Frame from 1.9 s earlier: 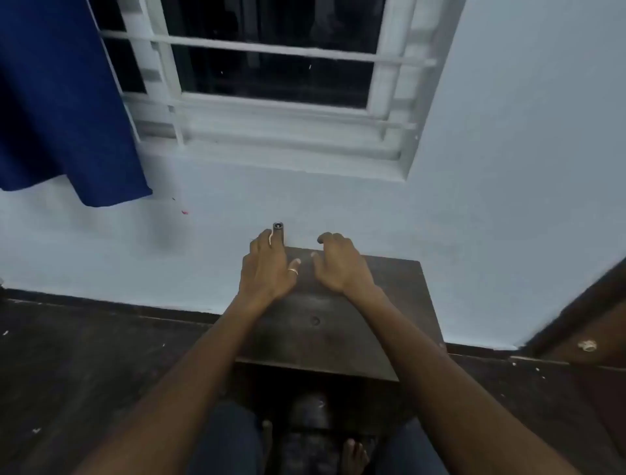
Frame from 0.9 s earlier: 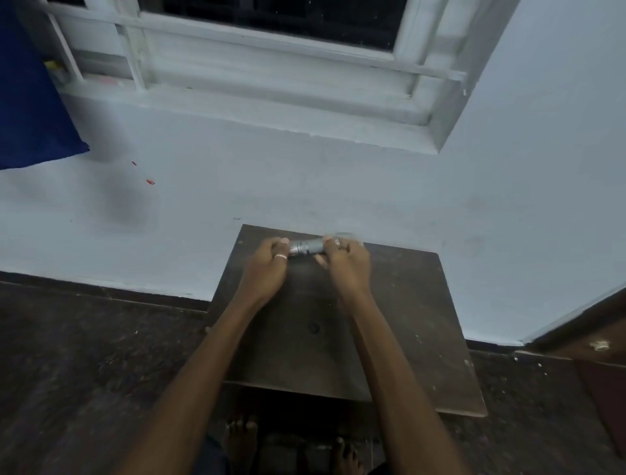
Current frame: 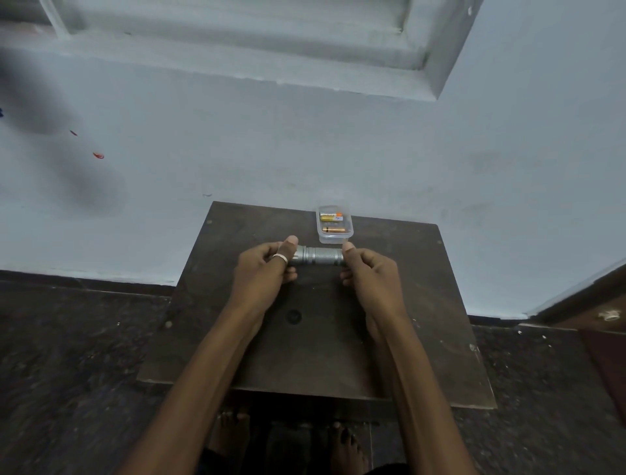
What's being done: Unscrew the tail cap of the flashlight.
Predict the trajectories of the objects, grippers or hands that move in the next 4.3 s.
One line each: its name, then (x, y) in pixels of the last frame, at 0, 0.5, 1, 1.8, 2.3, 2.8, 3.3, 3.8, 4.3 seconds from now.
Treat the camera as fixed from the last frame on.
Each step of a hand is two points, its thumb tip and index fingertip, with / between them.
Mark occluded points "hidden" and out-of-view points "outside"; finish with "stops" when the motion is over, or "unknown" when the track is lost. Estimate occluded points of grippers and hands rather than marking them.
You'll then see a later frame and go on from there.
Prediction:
right hand: (348, 243)/(335, 260) (347, 241)/(337, 256) (342, 249)/(338, 246) (347, 244)/(339, 260) (346, 243)/(339, 264) (343, 243)/(337, 262) (342, 245)/(336, 259) (344, 245)/(338, 251) (339, 254)/(338, 251)

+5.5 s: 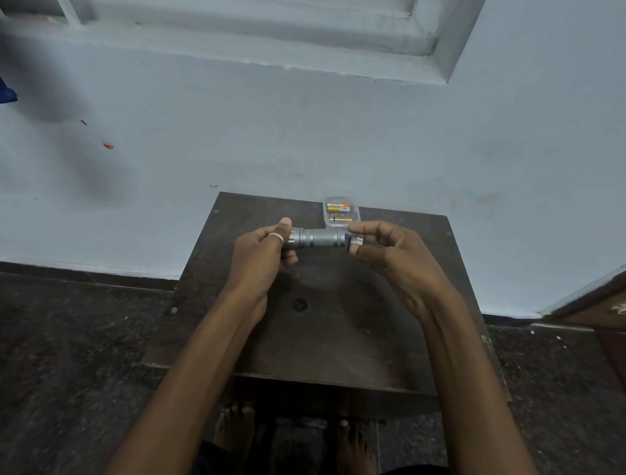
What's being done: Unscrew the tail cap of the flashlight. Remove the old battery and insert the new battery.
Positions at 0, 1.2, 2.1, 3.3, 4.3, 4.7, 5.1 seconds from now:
silver flashlight body: (316, 238) (312, 227) (325, 229) (276, 225) stops
silver tail cap: (356, 240) (345, 261) stops
black battery holder: hidden hidden (370, 218) (348, 227) (320, 239) stops
red battery: hidden hidden hidden (345, 231) (323, 240) stops
left hand: (286, 218)/(294, 229) (280, 211)/(290, 219) (318, 244)/(310, 214) (298, 249)/(278, 265) (316, 238)/(324, 237) stops
right hand: (351, 251)/(349, 231) (351, 219)/(347, 223) (361, 211)/(353, 215) (347, 213)/(345, 220) (306, 260)/(327, 224) (309, 263)/(329, 228) (312, 261)/(334, 231)

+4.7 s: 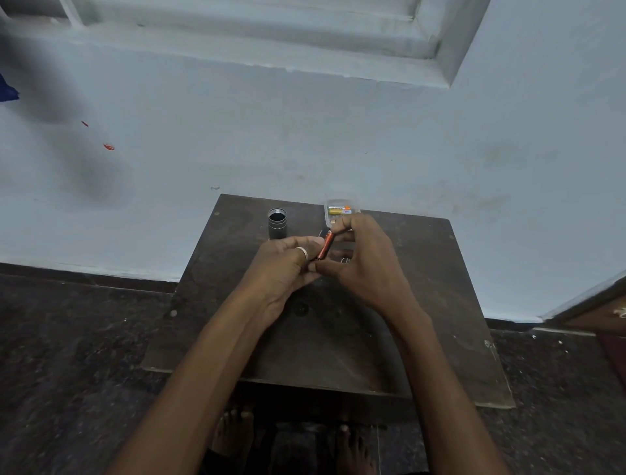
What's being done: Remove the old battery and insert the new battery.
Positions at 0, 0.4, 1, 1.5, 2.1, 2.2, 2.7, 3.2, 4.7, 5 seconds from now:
red battery: (326, 245) (327, 242) (358, 228) (362, 257) hidden hidden hidden hidden hidden hidden
left hand: (318, 247)/(325, 244) (320, 244)/(326, 241) (320, 239)/(327, 242) (318, 241)/(329, 244) (316, 241)/(336, 240) (317, 236)/(337, 238) (322, 236)/(337, 246) (327, 239)/(342, 250) (318, 239)/(331, 243) (321, 236)/(334, 246)
right hand: (310, 266)/(331, 231) (314, 264)/(336, 233) (359, 231)/(371, 217) (364, 259)/(368, 252) (321, 257)/(331, 219) (321, 255)/(332, 216) (325, 251)/(325, 227) (325, 256)/(328, 233) (321, 247)/(315, 237) (340, 229)/(331, 234)

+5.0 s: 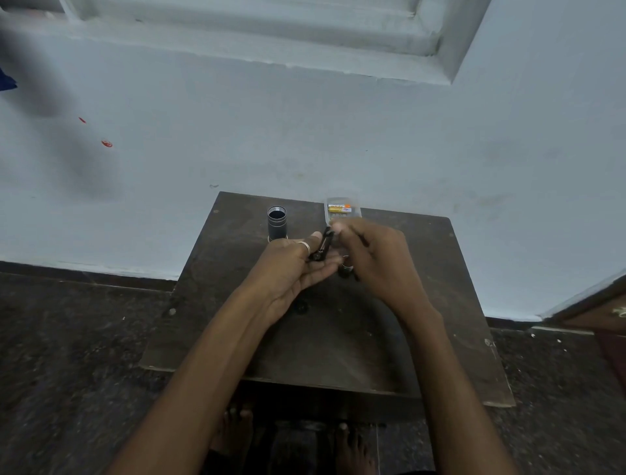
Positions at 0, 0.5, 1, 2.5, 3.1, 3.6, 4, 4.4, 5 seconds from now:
black and copper battery: hidden (375, 235) (368, 256) hidden hidden hidden hidden (364, 264) (364, 264)
copper battery with dark end: hidden hidden hidden (331, 240) (329, 242) (332, 243) (329, 243) (361, 215) (365, 238)
right hand: (340, 227)/(331, 232) (381, 225)/(373, 238) (370, 252)/(373, 261) (318, 258)/(339, 227) (326, 254)/(332, 237) (327, 257)/(336, 234) (325, 257)/(328, 231) (376, 206)/(359, 214) (376, 252)/(383, 246)

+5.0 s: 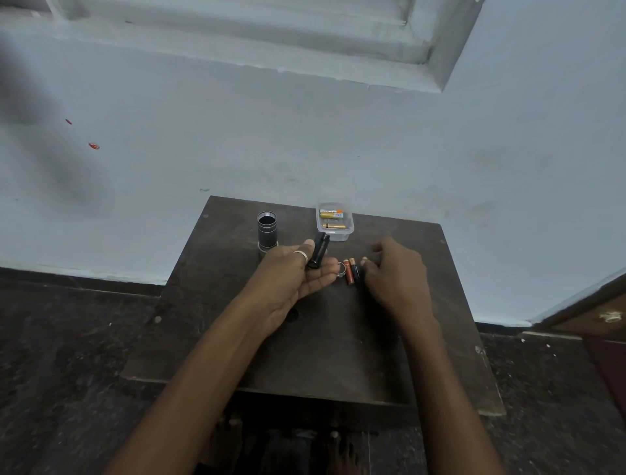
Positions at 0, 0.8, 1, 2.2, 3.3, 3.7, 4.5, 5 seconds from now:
black battery holder: (319, 251) (314, 252) (316, 252) (315, 252) (323, 240) (326, 238) (320, 250) (321, 249)
copper battery with dark end: (355, 244) (360, 269) stops
copper-orange battery: (334, 226) (334, 226) (333, 228) (327, 242) (323, 237) (327, 234) hidden hidden
left hand: (313, 241)/(328, 252) (308, 244)/(326, 254) (309, 243)/(328, 254) (312, 245)/(335, 250) (328, 240)/(338, 250) (331, 243)/(336, 242) (315, 250)/(326, 252) (311, 249)/(323, 249)
right hand: (367, 258)/(374, 253) (344, 209)/(333, 206) (333, 214)/(327, 211) (327, 246)/(326, 240) (321, 261)/(334, 213) (325, 256)/(340, 209) (334, 212)/(329, 210) (335, 211)/(331, 210)

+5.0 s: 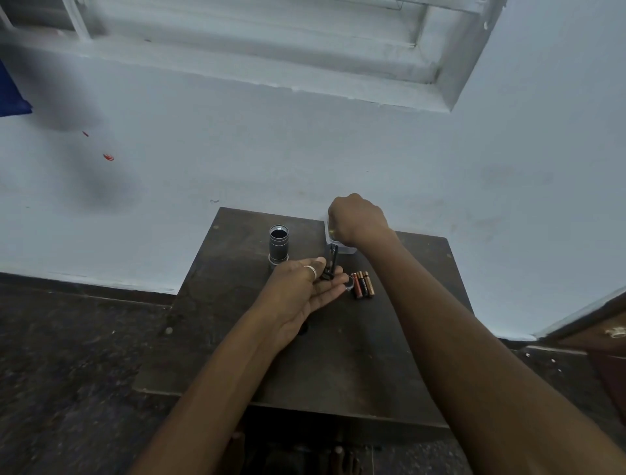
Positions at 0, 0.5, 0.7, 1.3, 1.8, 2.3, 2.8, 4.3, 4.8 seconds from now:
yellow battery: hidden (345, 236) (341, 245) (330, 255) (331, 251) (332, 247) hidden hidden hidden
silver and orange battery: (340, 226) (340, 226) (340, 226) (340, 226) (340, 226) (340, 226) (340, 226) (355, 203) (343, 253)
left hand: (321, 263)/(333, 263) (323, 262)/(334, 263) (322, 262)/(339, 264) (320, 260)/(337, 259) (330, 256)/(339, 259) (333, 254)/(340, 256) (324, 256)/(342, 261) (319, 264)/(333, 267) (322, 262)/(337, 264)
right hand: (344, 225)/(339, 223) (353, 221)/(357, 217) (348, 233)/(350, 230) (327, 278)/(329, 239) (327, 278)/(327, 250) (331, 271)/(340, 223) (329, 273)/(339, 225) (353, 206)/(349, 199) (349, 235)/(355, 238)

